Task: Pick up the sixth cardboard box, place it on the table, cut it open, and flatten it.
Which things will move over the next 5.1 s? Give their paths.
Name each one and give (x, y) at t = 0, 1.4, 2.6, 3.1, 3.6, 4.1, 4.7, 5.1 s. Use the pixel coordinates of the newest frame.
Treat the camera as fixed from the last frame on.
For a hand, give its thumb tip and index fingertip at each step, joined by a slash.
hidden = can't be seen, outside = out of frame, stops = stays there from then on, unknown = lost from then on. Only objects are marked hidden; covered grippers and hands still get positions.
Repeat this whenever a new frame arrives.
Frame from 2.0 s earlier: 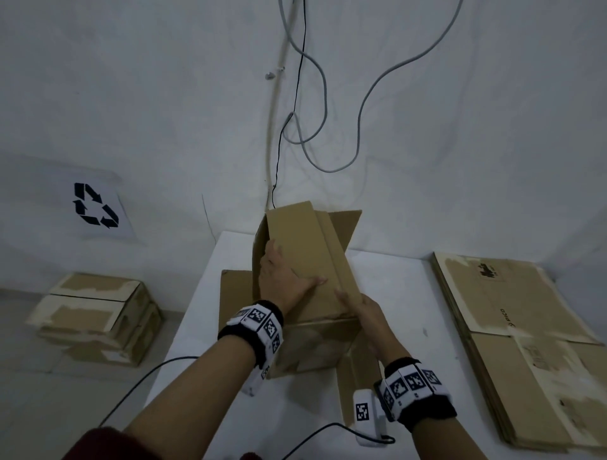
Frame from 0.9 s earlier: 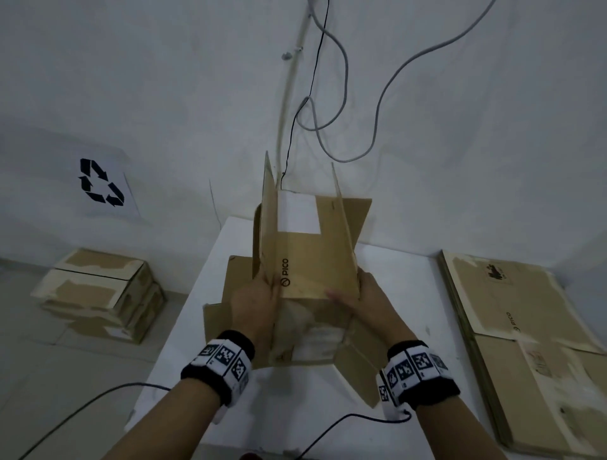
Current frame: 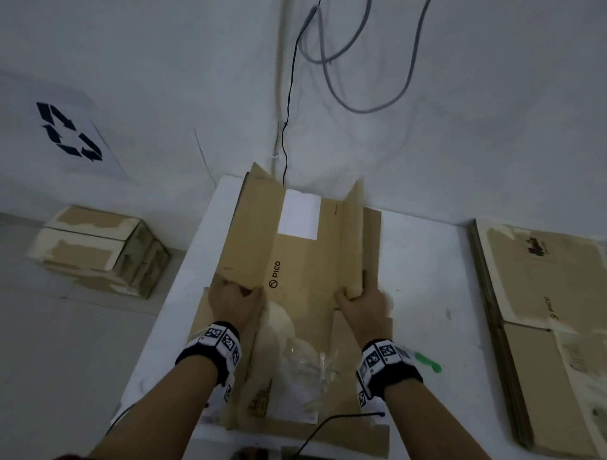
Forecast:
cardboard box with white label: (299, 308) (288, 307) (300, 261) (302, 262) (302, 270) (299, 287) (292, 314) (286, 351)
left hand: (261, 289)/(248, 296) (267, 374)/(265, 340) (295, 246)/(289, 225) (303, 228)/(290, 202) (281, 248)/(272, 229) (253, 280)/(246, 260) (241, 295)/(212, 292) (224, 315)/(209, 315)
right hand: (340, 290)/(346, 284) (299, 379)/(310, 346) (318, 242)/(328, 226) (315, 225)/(332, 207) (335, 251)/(345, 234) (354, 295)/(360, 276) (352, 317)/(375, 318) (363, 338)/(379, 333)

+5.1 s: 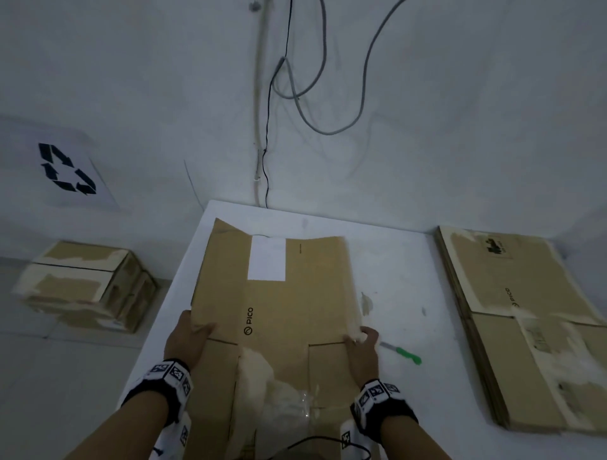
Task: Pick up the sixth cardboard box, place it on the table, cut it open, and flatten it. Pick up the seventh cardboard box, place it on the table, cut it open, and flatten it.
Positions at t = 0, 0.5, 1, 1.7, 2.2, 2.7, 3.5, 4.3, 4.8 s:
cardboard box with white label: (273, 341) (334, 320) (500, 311) (551, 323) (540, 322) (532, 312) stops
left hand: (215, 321)/(201, 323) (271, 283)/(257, 279) (440, 271)/(422, 267) (479, 303)/(473, 295) (471, 310)/(460, 299) unknown
right hand: (346, 336)/(361, 330) (420, 305)/(429, 290) (588, 300)/(596, 286) outside (606, 325)/(605, 323) unknown

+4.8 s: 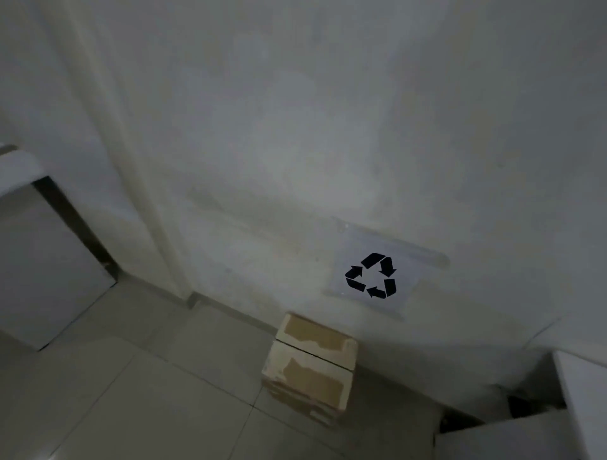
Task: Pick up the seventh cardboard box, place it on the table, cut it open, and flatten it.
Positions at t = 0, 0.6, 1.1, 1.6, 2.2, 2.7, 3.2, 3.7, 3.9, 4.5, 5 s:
taped cardboard box with torn patches: (311, 364) (311, 364) (311, 363) (334, 378) (546, 420) outside outside outside outside outside outside

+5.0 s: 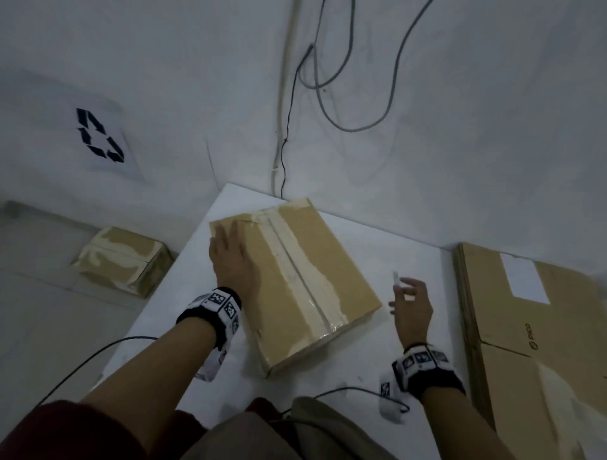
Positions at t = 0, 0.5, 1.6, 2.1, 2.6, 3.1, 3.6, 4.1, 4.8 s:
taped cardboard box with torn patches: (292, 283) (277, 282) (291, 282) (293, 285) (289, 283) (289, 287) (287, 285) (298, 288) (297, 287)
green utility knife: (397, 285) (287, 223) (288, 249) (299, 267) (332, 316) (355, 334) (371, 328) (382, 346) (372, 346)
left hand: (240, 244)/(231, 222) (260, 237)/(261, 217) (260, 237)/(261, 220) (280, 275)/(280, 252) (279, 272)/(279, 251) (322, 335)/(326, 309) (336, 353)/(342, 309) (337, 357)/(348, 318) (339, 362)/(353, 322)
right hand: (397, 283)/(400, 284) (282, 221)/(287, 224) (292, 249)/(286, 254) (300, 267)/(298, 272) (334, 318)/(326, 321) (349, 332)/(344, 333) (363, 331)/(352, 330) (374, 341)/(367, 340) (363, 342)/(362, 342)

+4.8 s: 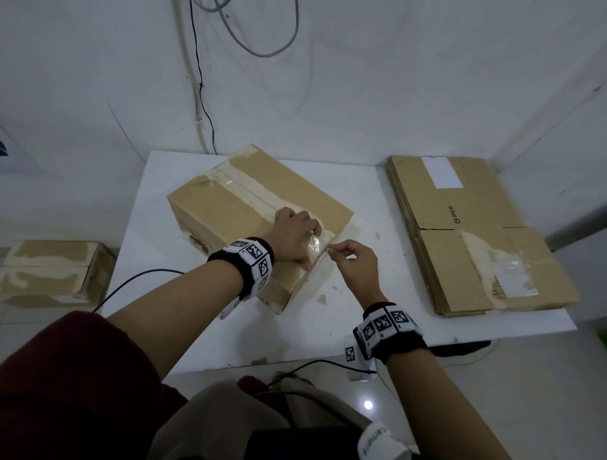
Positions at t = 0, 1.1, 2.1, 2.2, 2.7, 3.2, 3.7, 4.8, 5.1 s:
taped cardboard box with torn patches: (259, 222) (244, 209) (245, 207) (245, 207) (243, 205) (264, 239) (255, 240) stops
green utility knife: (338, 250) (313, 253) (297, 262) (297, 258) (329, 260) (341, 210) (341, 231) (317, 212) (342, 211)
left hand: (314, 272)/(317, 238) (279, 227)/(273, 210) (281, 232)/(260, 223) (280, 232)/(260, 223) (294, 224)/(255, 199) (220, 259)/(228, 220) (306, 256)/(285, 214) (303, 262)/(292, 223) (303, 260)/(294, 224)
right hand: (329, 249)/(328, 249) (308, 250)/(306, 248) (286, 255)/(287, 261) (287, 252)/(286, 256) (319, 254)/(320, 248) (341, 211)/(341, 210) (341, 231)/(342, 231) (307, 218)/(307, 221) (329, 214)/(332, 219)

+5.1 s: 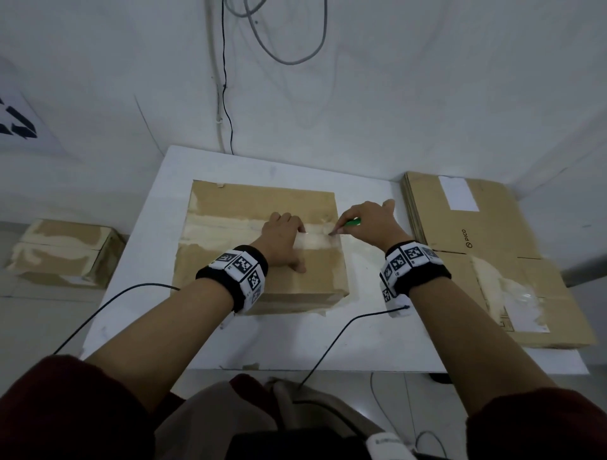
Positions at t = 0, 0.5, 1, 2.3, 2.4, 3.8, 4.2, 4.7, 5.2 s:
taped cardboard box with torn patches: (261, 245) (262, 242) (262, 242) (264, 246) (264, 246) (267, 251) (275, 219) (265, 230) (261, 224)
green utility knife: (350, 224) (352, 224) (367, 237) (360, 230) (361, 227) (352, 257) (369, 217) (349, 211) (351, 206)
left hand: (305, 269)/(301, 231) (327, 260)/(314, 233) (326, 262)/(321, 234) (338, 274)/(329, 243) (339, 275)/(329, 243) (332, 267)/(328, 239) (350, 226)/(338, 217) (325, 262)/(306, 239) (326, 200)/(324, 205)
right hand: (337, 226)/(339, 231) (344, 225)/(344, 230) (347, 231)/(349, 228) (347, 231)/(344, 237) (346, 232)/(343, 236) (349, 262)/(345, 256) (372, 219)/(367, 220) (356, 210)/(348, 213) (348, 206)/(346, 204)

